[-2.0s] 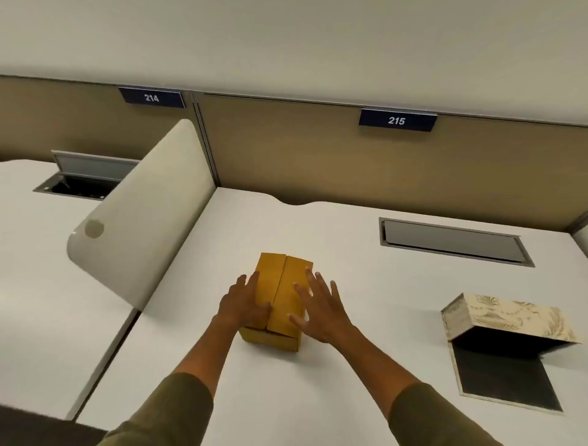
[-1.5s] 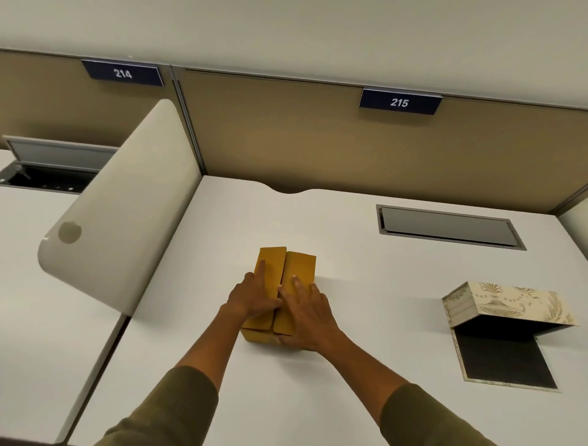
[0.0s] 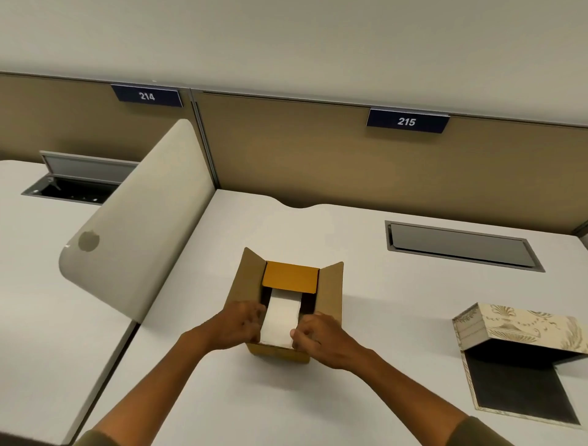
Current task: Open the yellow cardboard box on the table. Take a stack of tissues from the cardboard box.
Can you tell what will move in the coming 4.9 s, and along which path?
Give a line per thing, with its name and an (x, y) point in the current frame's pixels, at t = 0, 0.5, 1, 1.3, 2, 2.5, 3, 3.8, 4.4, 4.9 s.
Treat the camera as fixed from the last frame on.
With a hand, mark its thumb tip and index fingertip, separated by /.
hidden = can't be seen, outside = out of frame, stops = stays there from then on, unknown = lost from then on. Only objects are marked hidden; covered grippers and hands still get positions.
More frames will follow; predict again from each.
stack of white tissues: (281, 316) (283, 314) (284, 304) (286, 299) (287, 294) (289, 290) (286, 291) (285, 280) (370, 257) (465, 322)
left hand: (255, 330)/(265, 317) (282, 331)/(286, 308) (281, 301)/(272, 299) (290, 298)/(276, 299) (292, 298)/(285, 302) (290, 303)/(284, 304) (292, 296)/(284, 301) (291, 266)/(286, 274) (354, 285)/(343, 274) (416, 340)/(410, 306)
right hand: (292, 330)/(295, 346) (286, 331)/(287, 325) (277, 303)/(299, 307) (275, 303)/(292, 313) (276, 303)/(289, 312) (276, 311)/(283, 317) (277, 306)/(281, 310) (288, 273)/(291, 276) (370, 258)/(364, 253) (505, 330)/(507, 292)

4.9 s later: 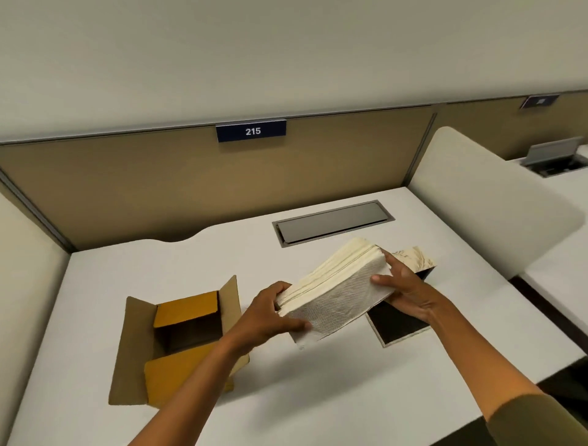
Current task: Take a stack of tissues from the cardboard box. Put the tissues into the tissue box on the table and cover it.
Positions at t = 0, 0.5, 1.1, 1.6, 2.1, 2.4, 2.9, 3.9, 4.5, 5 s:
stack of white tissues: (334, 291) (418, 313) (437, 293) (422, 303) (422, 303) (421, 300) (420, 300) (409, 296) stops
left hand: (311, 322)/(299, 295) (389, 328)/(369, 301) (410, 315)/(397, 292) (402, 323)/(389, 298) (404, 320)/(385, 298) (407, 319)/(391, 298) (401, 320)/(392, 296) (383, 305)/(379, 307) (380, 300)/(368, 302) (380, 300)/(362, 299)
right hand: (370, 280)/(364, 250) (445, 327)/(431, 292) (449, 306)/(443, 268) (436, 314)/(427, 286) (437, 313)/(429, 286) (436, 313)/(428, 285) (434, 312)/(429, 286) (428, 286)/(425, 287) (427, 283)/(427, 285) (429, 282)/(429, 283)

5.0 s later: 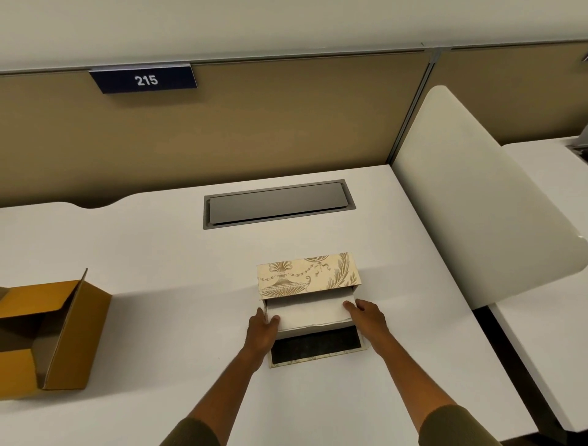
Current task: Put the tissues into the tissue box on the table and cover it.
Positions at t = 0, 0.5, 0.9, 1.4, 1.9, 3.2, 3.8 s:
cream floral tissue box: (309, 287) (307, 286) (309, 290) (309, 296) (309, 297) (310, 323) (315, 322)
left hand: (276, 315)/(263, 307) (274, 286)/(263, 273) (270, 296)/(265, 289) (304, 351)/(300, 354) (311, 326)/(314, 334) (253, 330)/(251, 333) (278, 340)/(283, 332)
right hand: (347, 301)/(355, 300) (342, 264)/(352, 250) (346, 278)/(354, 257) (348, 284)/(356, 261) (349, 289)/(355, 264) (360, 350)/(348, 329) (361, 347)/(353, 324)

